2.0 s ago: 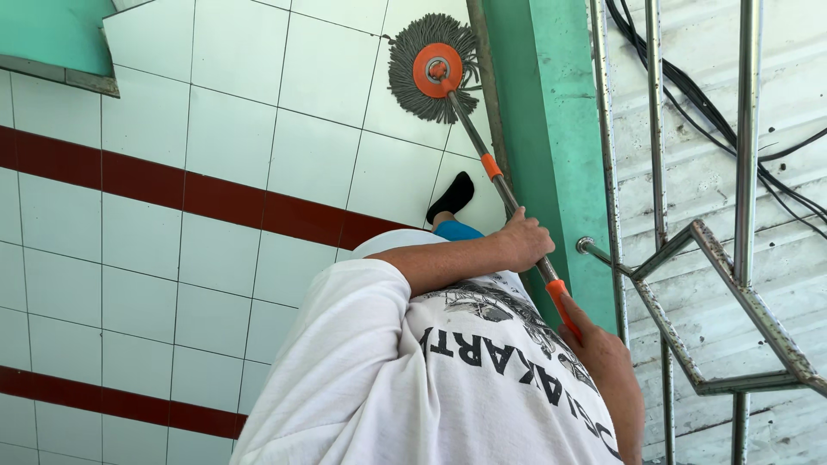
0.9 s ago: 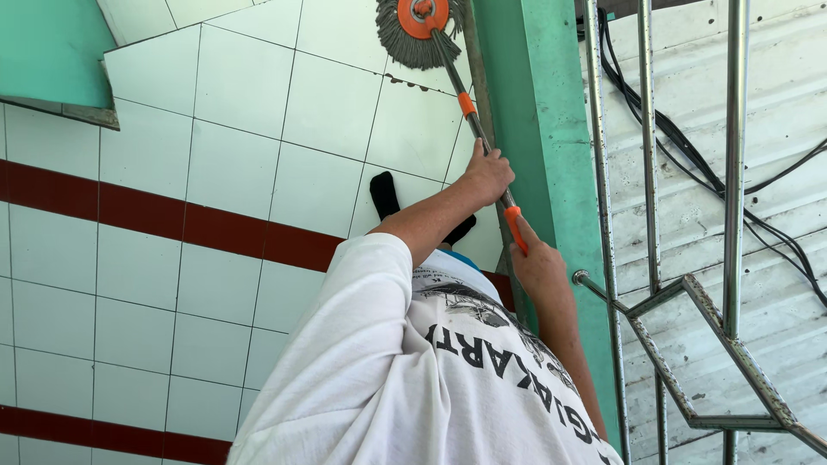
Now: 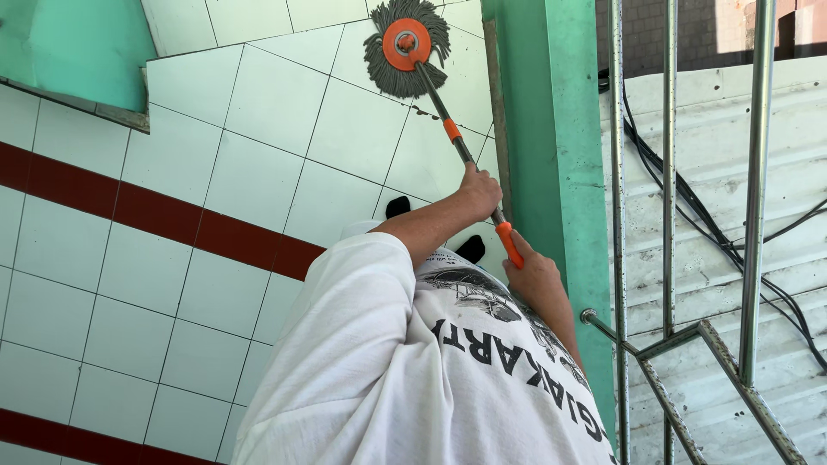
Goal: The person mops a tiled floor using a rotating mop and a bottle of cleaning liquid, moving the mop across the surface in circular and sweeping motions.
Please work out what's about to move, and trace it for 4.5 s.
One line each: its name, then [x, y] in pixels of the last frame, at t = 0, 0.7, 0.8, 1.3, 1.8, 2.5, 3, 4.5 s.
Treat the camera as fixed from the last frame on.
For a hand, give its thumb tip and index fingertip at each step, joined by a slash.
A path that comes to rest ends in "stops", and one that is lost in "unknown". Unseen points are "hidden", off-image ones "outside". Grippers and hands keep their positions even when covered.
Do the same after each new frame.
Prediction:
orange spin mop with grey strings: [451, 129] [425, 148] [408, 138] [406, 168] [358, 149] [315, 176] [379, 174] [419, 292]
left hand: [485, 214]/[485, 205] [477, 217]/[477, 215] [461, 212]/[461, 206] [482, 227]/[478, 224] [436, 209]/[433, 206] [406, 196]/[403, 193] [477, 161]/[469, 162] [506, 244]/[499, 244]
right hand: [506, 264]/[516, 231] [521, 270]/[517, 233] [499, 261]/[496, 225] [533, 273]/[521, 231] [480, 253]/[470, 213] [450, 219]/[429, 190] [541, 161]/[511, 137] [571, 253]/[533, 230]

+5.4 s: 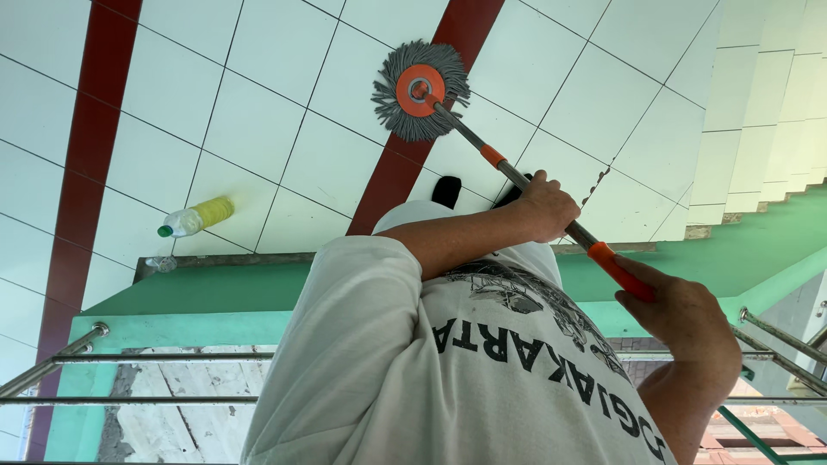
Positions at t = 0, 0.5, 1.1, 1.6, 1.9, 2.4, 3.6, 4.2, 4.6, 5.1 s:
orange spin mop with grey strings: [492, 155] [478, 133] [451, 159] [448, 207] [390, 234] [515, 178] [527, 71] [530, 38] [574, 18] outside
left hand: [563, 237]/[555, 228] [557, 200]/[549, 186] [543, 189]/[531, 185] [551, 204]/[537, 211] [474, 225]/[467, 225] [608, 218]/[598, 215] [546, 163]/[550, 158] [541, 143]/[552, 144] [605, 135]/[613, 138] [618, 68]/[627, 72]
right hand: [617, 298]/[619, 255] [629, 262]/[618, 220] [619, 229]/[598, 200] [643, 225]/[609, 200] [546, 235]/[510, 221] [718, 276]/[696, 238] [570, 230]/[580, 195] [558, 195]/[561, 160] [654, 176]/[649, 141] [685, 101]/[681, 70]

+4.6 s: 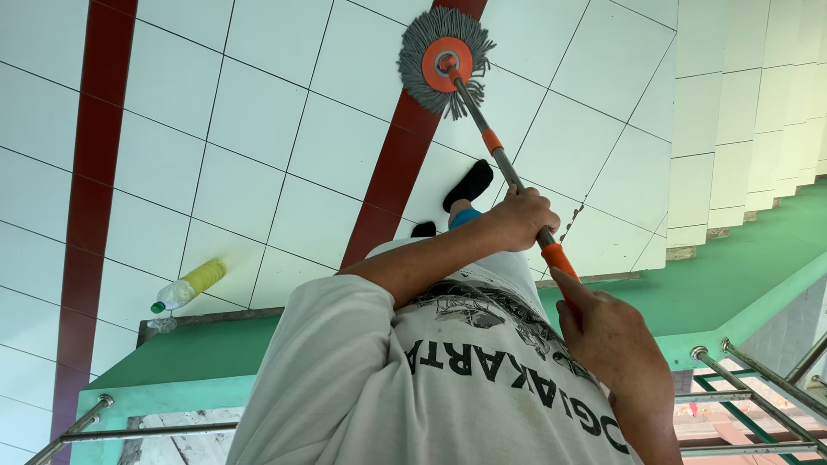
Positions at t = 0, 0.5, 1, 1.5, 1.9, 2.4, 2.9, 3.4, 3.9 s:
orange spin mop with grey strings: [491, 139] [512, 58] [545, 89] [517, 47] [483, 2] [493, 52] outside outside [516, 18]
left hand: [538, 228]/[546, 231] [548, 160]/[557, 163] [585, 195]/[587, 202] [568, 154]/[571, 159] [534, 105]/[536, 107] [570, 143]/[571, 146] [529, 78]/[530, 82] [478, 21]/[477, 26] [579, 119]/[583, 127]
right hand: [559, 300]/[557, 263] [592, 217]/[589, 184] [625, 249]/[632, 213] [609, 211]/[609, 161] [568, 153]/[571, 109] [628, 196]/[620, 151] [581, 116]/[575, 73] [521, 47]/[509, 2] [630, 171]/[636, 133]

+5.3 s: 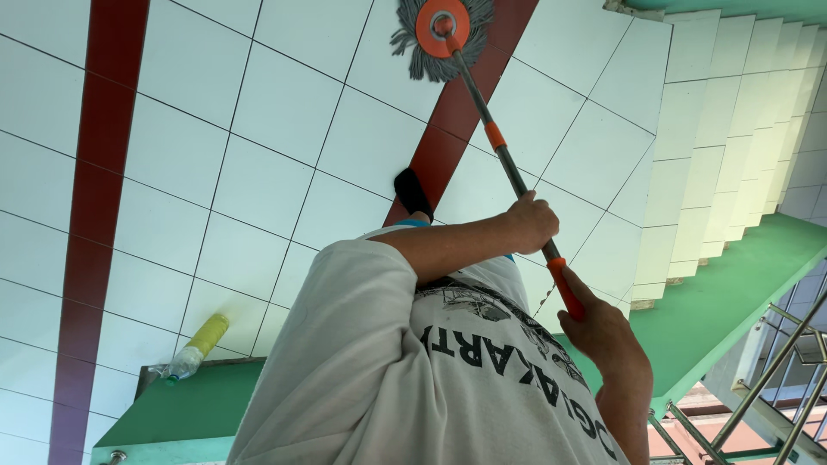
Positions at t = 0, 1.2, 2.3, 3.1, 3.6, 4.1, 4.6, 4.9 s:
orange spin mop with grey strings: [495, 136] [451, 216] [352, 320] [310, 361] [239, 335] [217, 323] [152, 315] [149, 320]
left hand: [537, 239]/[535, 240] [528, 255]/[530, 252] [446, 328]/[446, 322] [406, 354]/[409, 349] [339, 323]/[340, 322] [309, 327]/[313, 324] [255, 303]/[258, 301] [238, 323]/[242, 321]
right hand: [562, 316]/[567, 266] [580, 317]/[575, 286] [487, 394]/[471, 361] [424, 441]/[418, 408] [346, 393]/[340, 363] [328, 378]/[321, 345] [249, 359]/[243, 330] [248, 364]/[245, 334]

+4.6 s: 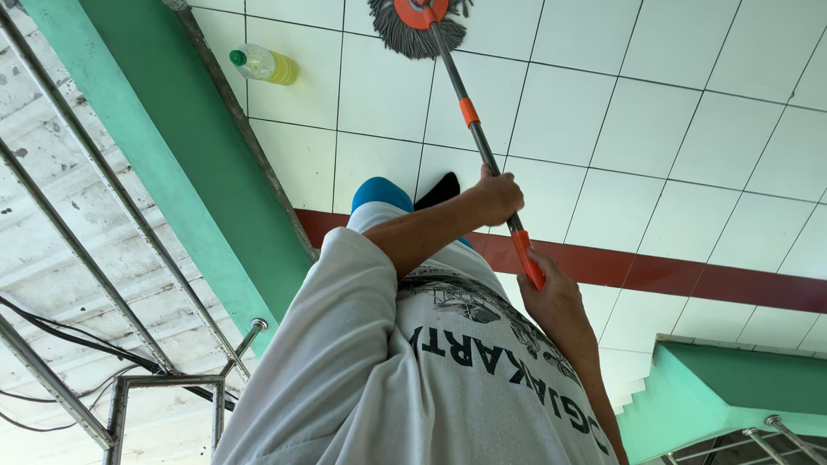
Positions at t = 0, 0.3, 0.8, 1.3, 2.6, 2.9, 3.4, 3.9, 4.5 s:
orange spin mop with grey strings: [468, 111] [460, 109] [414, 36] outside outside outside outside outside hidden
green-capped bottle of yellow cleaner: [265, 65] [265, 65] [265, 65] [265, 65] [328, 57] [359, 34] outside outside outside
left hand: [501, 219]/[502, 219] [495, 219]/[497, 221] [427, 158]/[448, 155] [269, 62]/[240, 19] [321, 79]/[317, 62] [335, 55]/outside outside outside unknown
right hand: [522, 278]/[533, 253] [516, 278]/[528, 256] [435, 216]/[456, 186] [398, 123]/[418, 104] [415, 143]/[436, 123] outside outside outside outside

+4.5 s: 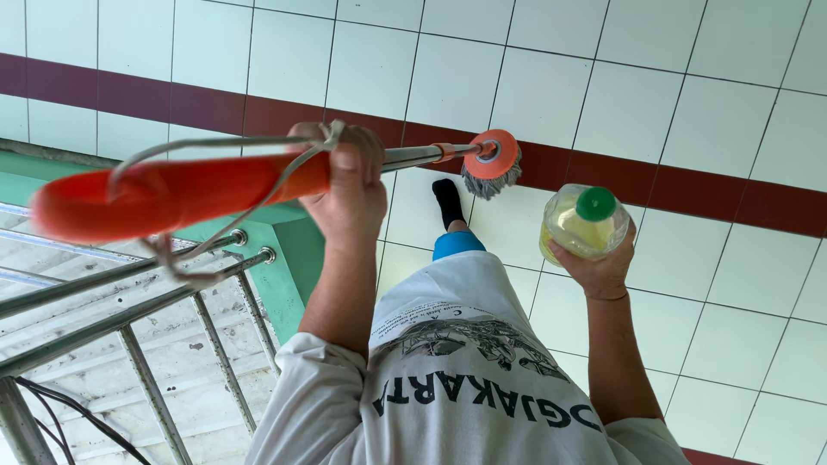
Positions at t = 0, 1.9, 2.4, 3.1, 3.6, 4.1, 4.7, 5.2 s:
orange spin mop with grey strings: [439, 152] hidden [356, 31] [357, 63] [416, 12] outside outside outside
green-capped bottle of yellow cleaner: [581, 225] [481, 107] [478, 135] stops
right hand: [548, 242]/[601, 201] [470, 115]/[500, 108] [469, 167]/[492, 162] [363, 176]/[383, 134] [468, 107]/[484, 132] [465, 52]/[487, 50] outside outside

